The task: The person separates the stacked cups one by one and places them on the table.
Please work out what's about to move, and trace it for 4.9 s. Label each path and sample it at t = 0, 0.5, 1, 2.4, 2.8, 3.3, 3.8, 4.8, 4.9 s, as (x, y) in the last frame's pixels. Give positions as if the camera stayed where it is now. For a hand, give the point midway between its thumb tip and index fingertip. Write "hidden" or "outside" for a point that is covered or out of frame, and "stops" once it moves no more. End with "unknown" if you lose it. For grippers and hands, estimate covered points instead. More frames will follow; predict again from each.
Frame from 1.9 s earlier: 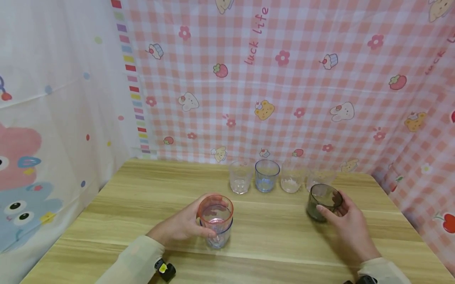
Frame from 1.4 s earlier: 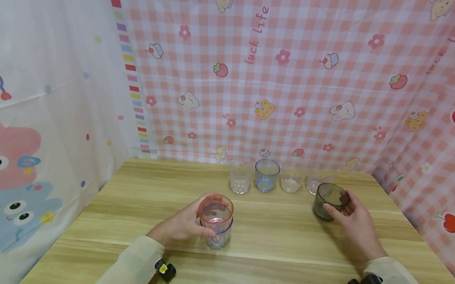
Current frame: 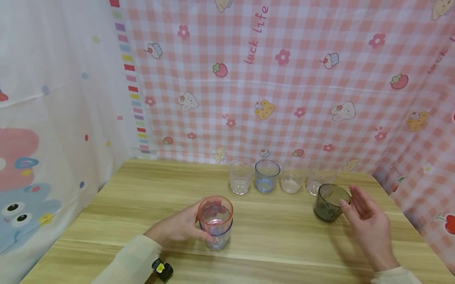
right hand: (340, 191) (323, 193) (310, 195) (265, 202) (254, 202) (240, 205) (229, 208) (217, 207) (217, 207)

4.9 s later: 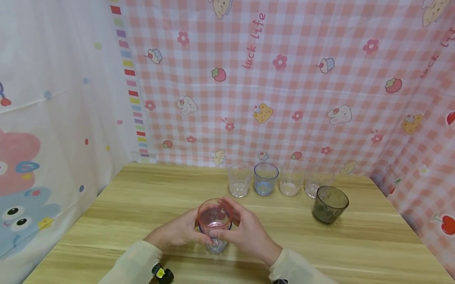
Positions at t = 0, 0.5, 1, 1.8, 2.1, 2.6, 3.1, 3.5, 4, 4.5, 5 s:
pink translucent cup: (215, 219) (215, 220) (215, 218) (220, 207) (226, 204) (245, 201) (263, 201) (275, 203) (285, 205) (292, 204) (294, 204)
blue translucent cup: (215, 241) (216, 241) (216, 241) (216, 235) (215, 233) stops
right hand: (216, 210) (216, 210) (216, 209) (221, 197) (227, 195) (244, 191) (261, 191) (272, 193) (282, 195) (290, 195) (296, 196)

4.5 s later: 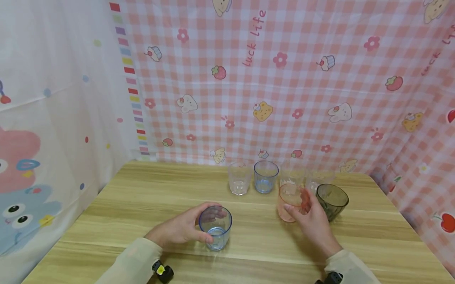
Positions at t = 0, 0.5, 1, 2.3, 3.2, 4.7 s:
blue translucent cup: (215, 228) (215, 228) hidden (228, 221) (252, 209) (267, 198)
right hand: (290, 193) (296, 194) stops

